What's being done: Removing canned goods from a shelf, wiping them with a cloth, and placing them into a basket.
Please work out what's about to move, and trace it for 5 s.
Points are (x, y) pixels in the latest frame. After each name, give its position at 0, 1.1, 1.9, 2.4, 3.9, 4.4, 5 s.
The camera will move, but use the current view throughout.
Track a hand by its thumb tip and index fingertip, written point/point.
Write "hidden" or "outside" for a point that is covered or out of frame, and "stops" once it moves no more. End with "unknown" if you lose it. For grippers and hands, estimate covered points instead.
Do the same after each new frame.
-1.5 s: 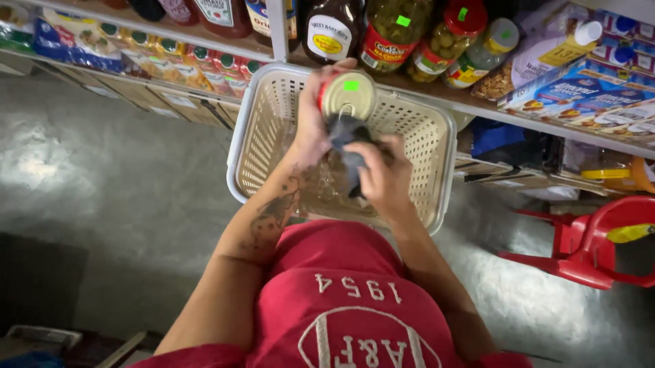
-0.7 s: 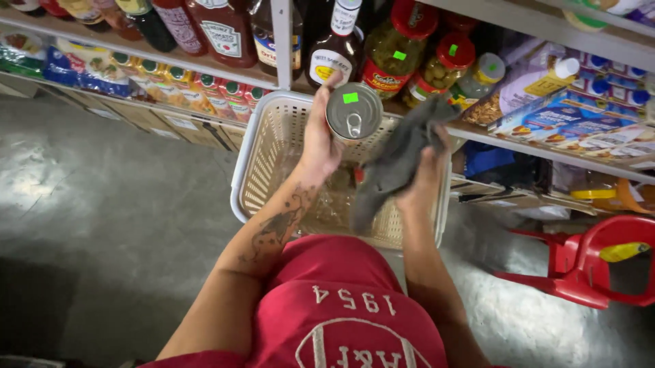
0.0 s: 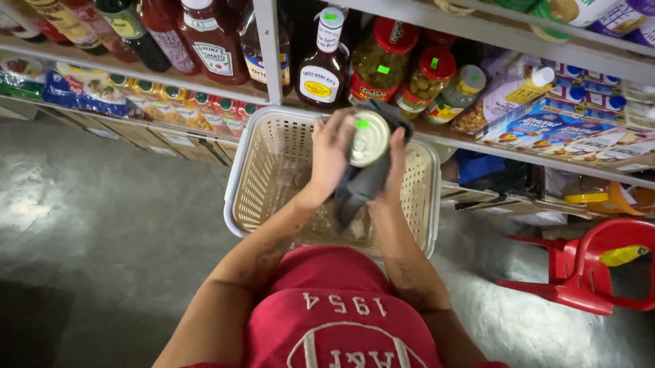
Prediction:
dark gray cloth: (363, 182) (381, 164) (410, 129) (366, 164) (403, 177) (380, 165) (407, 185)
red-orange San Marino can: (364, 138) (373, 144) (328, 141) (358, 147) (389, 132) (369, 148) (388, 147)
left hand: (355, 120)/(359, 113) (371, 123)/(383, 112) (309, 116)/(334, 129) (366, 135)/(365, 115) (397, 174)/(381, 97) (376, 170)/(372, 117) (397, 187)/(388, 116)
right hand: (402, 125)/(374, 111) (396, 131)/(388, 113) (469, 119)/(461, 103) (362, 109)/(362, 96) (429, 119)/(402, 103) (392, 119)/(385, 99) (409, 110)/(399, 119)

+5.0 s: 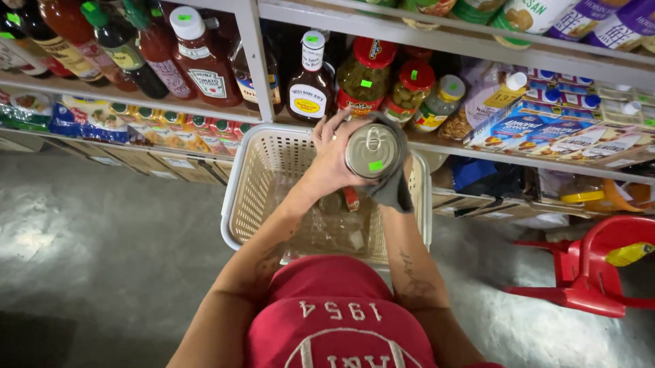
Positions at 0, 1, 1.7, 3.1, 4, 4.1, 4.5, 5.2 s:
dark gray cloth: (393, 186) (399, 164) (381, 147) (351, 176) (349, 107) (330, 113) (342, 125) (352, 127)
red-orange San Marino can: (372, 150) (384, 163) (360, 151) (342, 136) (333, 124) (324, 130) (327, 119) (330, 112)
left hand: (383, 188)/(369, 121) (390, 190)/(385, 136) (373, 173)/(360, 118) (355, 168)/(331, 102) (346, 151)/(326, 93) (347, 146)/(327, 93) (345, 147)/(320, 87) (350, 153)/(311, 84)
right hand: (388, 114)/(381, 124) (396, 137)/(392, 121) (379, 123)/(386, 123) (361, 129)/(371, 120) (347, 106)/(369, 79) (324, 125)/(332, 97) (353, 110)/(354, 89) (347, 98)/(330, 98)

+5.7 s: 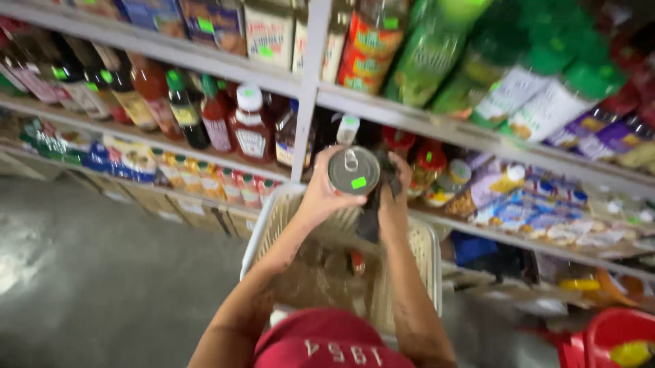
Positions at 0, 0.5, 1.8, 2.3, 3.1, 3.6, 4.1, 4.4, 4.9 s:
dark gray cloth: (379, 199) (421, 106) (383, 100) (383, 106) (377, 108) (378, 103) (384, 107) (379, 111) (370, 125)
red-orange San Marino can: (353, 172) (404, 43) outside outside stops
left hand: (367, 204)/(343, 149) (413, 86)/(381, 4) (412, 9)/outside (403, 2)/outside (402, 1)/outside (409, 8)/outside (417, 16)/outside (398, 36)/outside (405, 44)/outside
right hand: (383, 175)/(389, 159) (394, 90)/(433, 46) (367, 73)/(411, 15) (374, 66)/(414, 17) (374, 76)/(410, 27) (365, 91)/(387, 50) (381, 102)/(389, 68) (378, 103)/(393, 71) (366, 107)/(379, 75)

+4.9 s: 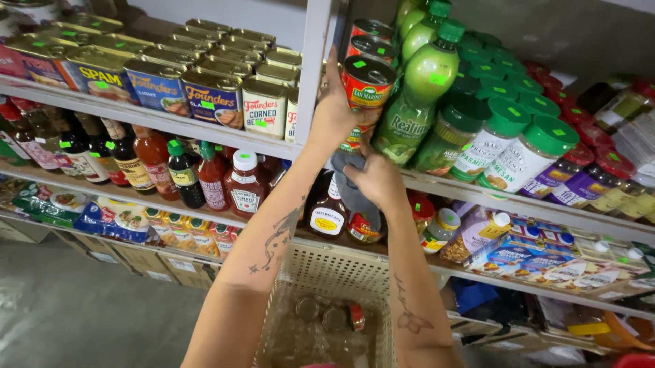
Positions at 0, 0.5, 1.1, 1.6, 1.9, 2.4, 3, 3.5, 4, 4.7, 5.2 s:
dark gray cloth: (353, 184) (376, 259) (361, 339) (358, 314) (372, 268) (353, 248) (344, 241) (353, 251) (368, 239) (359, 237) (384, 235)
red-orange San Marino can: (355, 315) (355, 315) (358, 310) (336, 304) (341, 268) (341, 257) (343, 242) (346, 227) (346, 230) (342, 227) (365, 232)
left hand: (377, 116)/(331, 48) (353, 218)/(372, 214) (333, 334)/(333, 335) (326, 285)/(334, 294) (329, 250)/(344, 257) (341, 233)/(354, 241) (336, 227)/(351, 226) (331, 206)/(352, 208) (332, 209)/(347, 198) (323, 206)/(342, 196) (381, 270)/(359, 203)
right hand: (348, 168)/(357, 140) (354, 247)/(355, 236) (347, 317)/(369, 308) (341, 299)/(343, 280) (370, 256)/(382, 247) (353, 259)/(351, 251) (343, 245)/(338, 223) (352, 248)/(356, 239) (358, 231)/(360, 224) (359, 236)/(359, 217) (389, 205)/(399, 208)

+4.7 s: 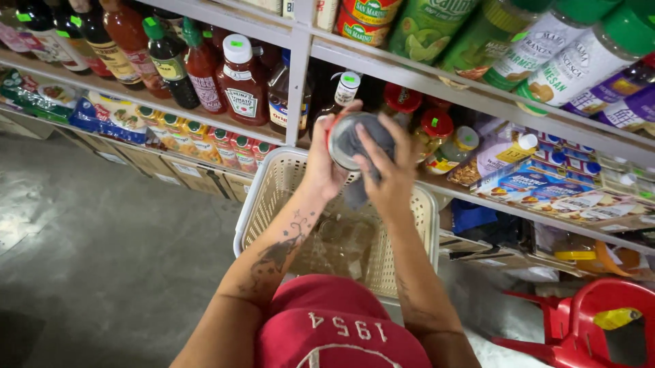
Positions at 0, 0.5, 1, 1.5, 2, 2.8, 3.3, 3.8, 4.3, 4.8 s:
dark gray cloth: (368, 153) (398, 151) (405, 129) (390, 152) (374, 152) (375, 188) (383, 185) (385, 196) (339, 201) (313, 197)
red-orange San Marino can: (350, 140) (376, 148) (389, 157) (361, 134) (364, 132) (378, 152) (384, 142) (391, 149) (332, 157) (321, 157)
left hand: (330, 112)/(355, 102) (389, 189)/(374, 112) (395, 182)/(378, 124) (339, 119)/(360, 122) (354, 102)/(381, 124) (384, 186)/(370, 101) (402, 170)/(361, 119) (398, 193)/(380, 116) (335, 200)/(338, 117) (309, 177)/(317, 118)
right hand: (369, 152)/(371, 130) (410, 116)/(420, 120) (426, 125)/(403, 107) (394, 135)/(406, 128) (372, 174)/(360, 155) (402, 152)/(401, 129) (417, 147)/(422, 138) (416, 137)/(413, 126) (359, 138)/(354, 127) (362, 132)/(345, 122)

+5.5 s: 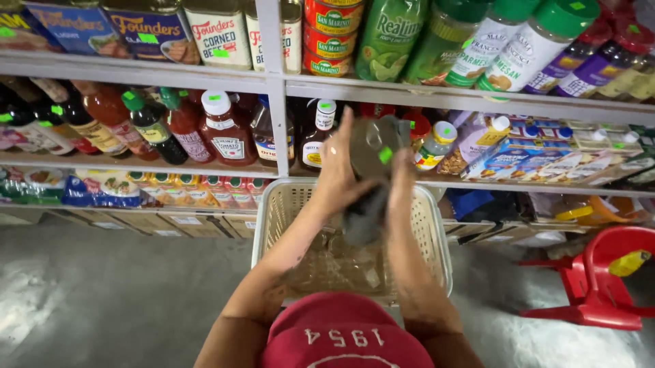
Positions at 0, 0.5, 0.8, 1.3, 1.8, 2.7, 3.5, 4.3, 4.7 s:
dark gray cloth: (368, 210) (398, 147) (387, 139) (374, 103) (404, 152) (373, 167) (384, 144) (349, 138) (371, 145)
red-orange San Marino can: (376, 149) (369, 154) (363, 146) (379, 141) (364, 128) (359, 133) (364, 126) (342, 144) (342, 133)
left hand: (385, 185)/(350, 111) (387, 188)/(362, 122) (384, 179)/(352, 118) (390, 174)/(358, 113) (364, 132)/(351, 109) (381, 167)/(351, 101) (343, 124)/(371, 124) (367, 163)/(346, 113) (359, 157)/(333, 101)
right hand: (381, 171)/(406, 149) (390, 136)/(391, 126) (401, 125)/(398, 116) (406, 112)/(394, 91) (445, 120)/(413, 93) (387, 119)/(389, 115) (405, 112)/(407, 100) (345, 149)/(341, 125) (380, 145)/(375, 128)

